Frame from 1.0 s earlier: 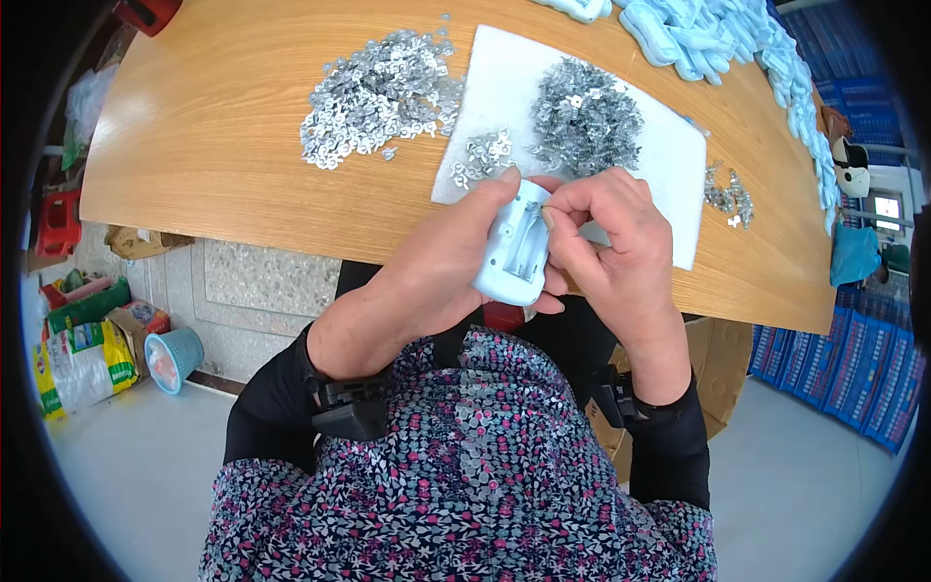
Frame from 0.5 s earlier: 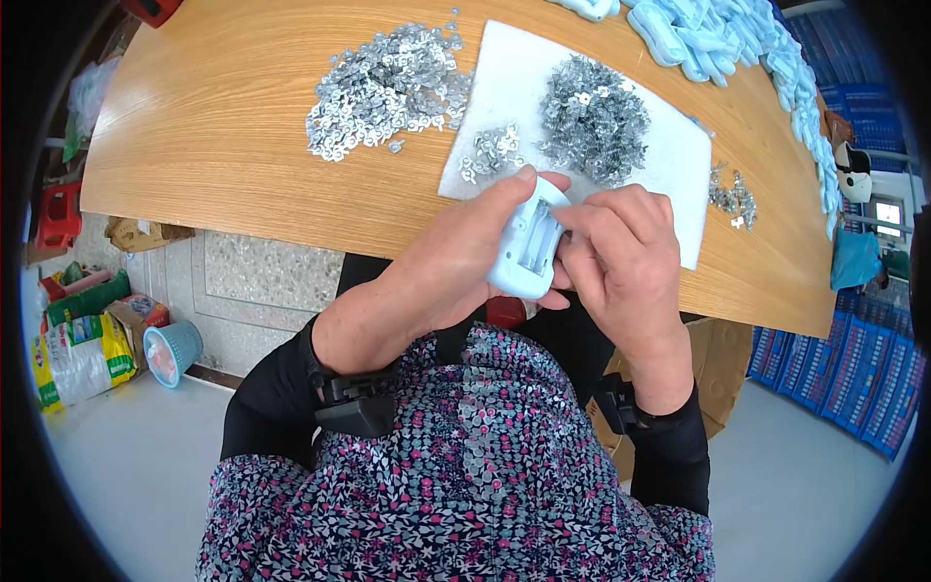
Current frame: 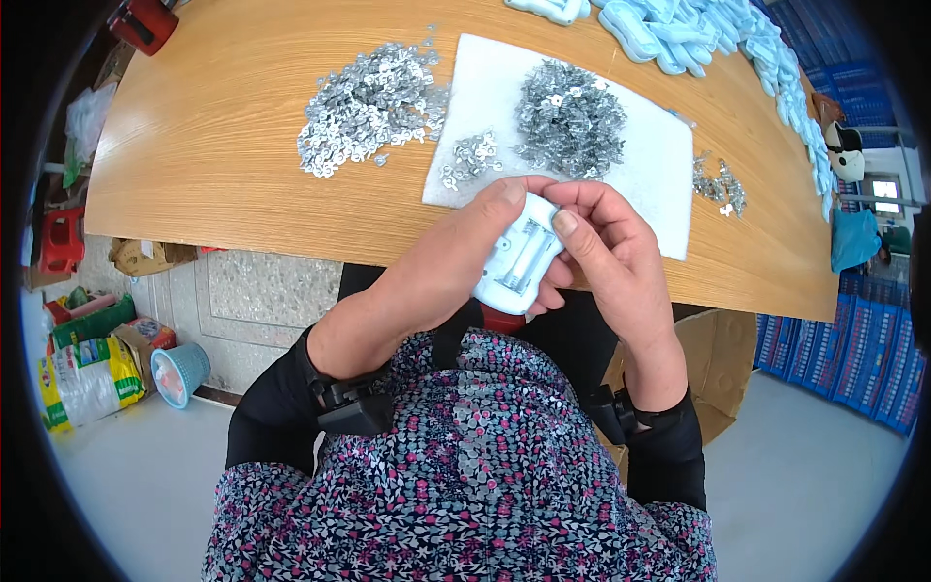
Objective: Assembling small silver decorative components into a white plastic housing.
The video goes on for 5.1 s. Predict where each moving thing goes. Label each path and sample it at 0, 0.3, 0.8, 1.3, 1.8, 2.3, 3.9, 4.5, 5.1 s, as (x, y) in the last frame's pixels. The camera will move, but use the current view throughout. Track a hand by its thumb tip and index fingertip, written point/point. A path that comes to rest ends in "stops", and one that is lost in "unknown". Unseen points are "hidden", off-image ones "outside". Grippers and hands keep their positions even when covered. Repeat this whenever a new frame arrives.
light blue plastic housing: (521, 253) (535, 251) (513, 245) (481, 270) (433, 210) (501, 231) (535, 266) (514, 249) (528, 258)
left hand: (513, 184)/(556, 194) (524, 222)/(552, 190) (522, 196)/(566, 225) (488, 214)/(520, 204) (438, 178)/(471, 167) (488, 187)/(513, 175) (539, 245)/(548, 199) (527, 210)/(573, 219) (543, 206)/(598, 209)
right hand: (567, 219)/(546, 198) (573, 226)/(557, 210) (554, 231)/(546, 209) (552, 191)/(544, 176) (531, 178)/(526, 172) (546, 217)/(551, 210) (570, 234)/(557, 215) (561, 238)/(556, 198) (592, 230)/(579, 213)

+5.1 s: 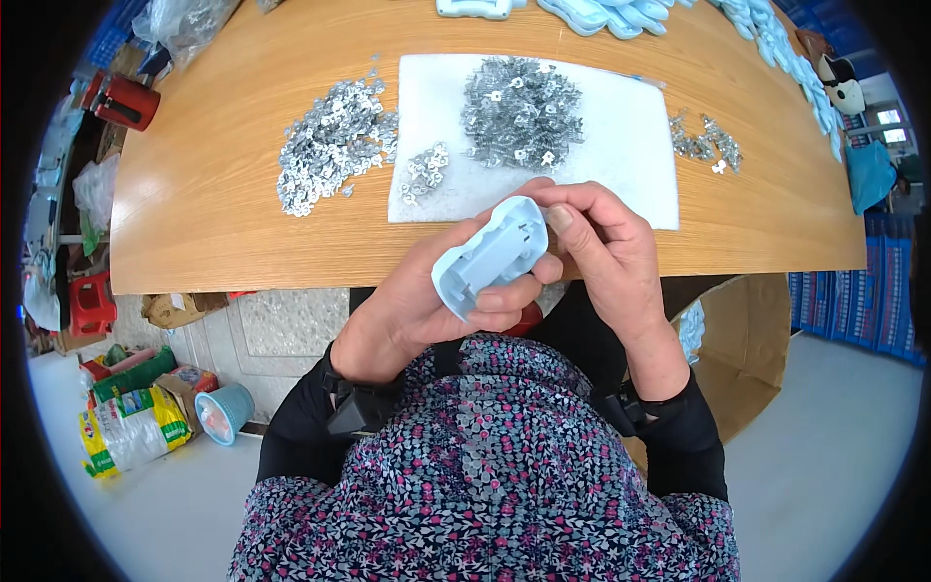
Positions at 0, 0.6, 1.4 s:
light blue plastic housing: (492, 258) (523, 276) (728, 326)
left hand: (495, 204)/(555, 194) (534, 232)/(589, 217) (544, 201)/(567, 200)
right hand: (552, 217)/(539, 203) (580, 248)/(561, 246) (749, 335)/(744, 329)

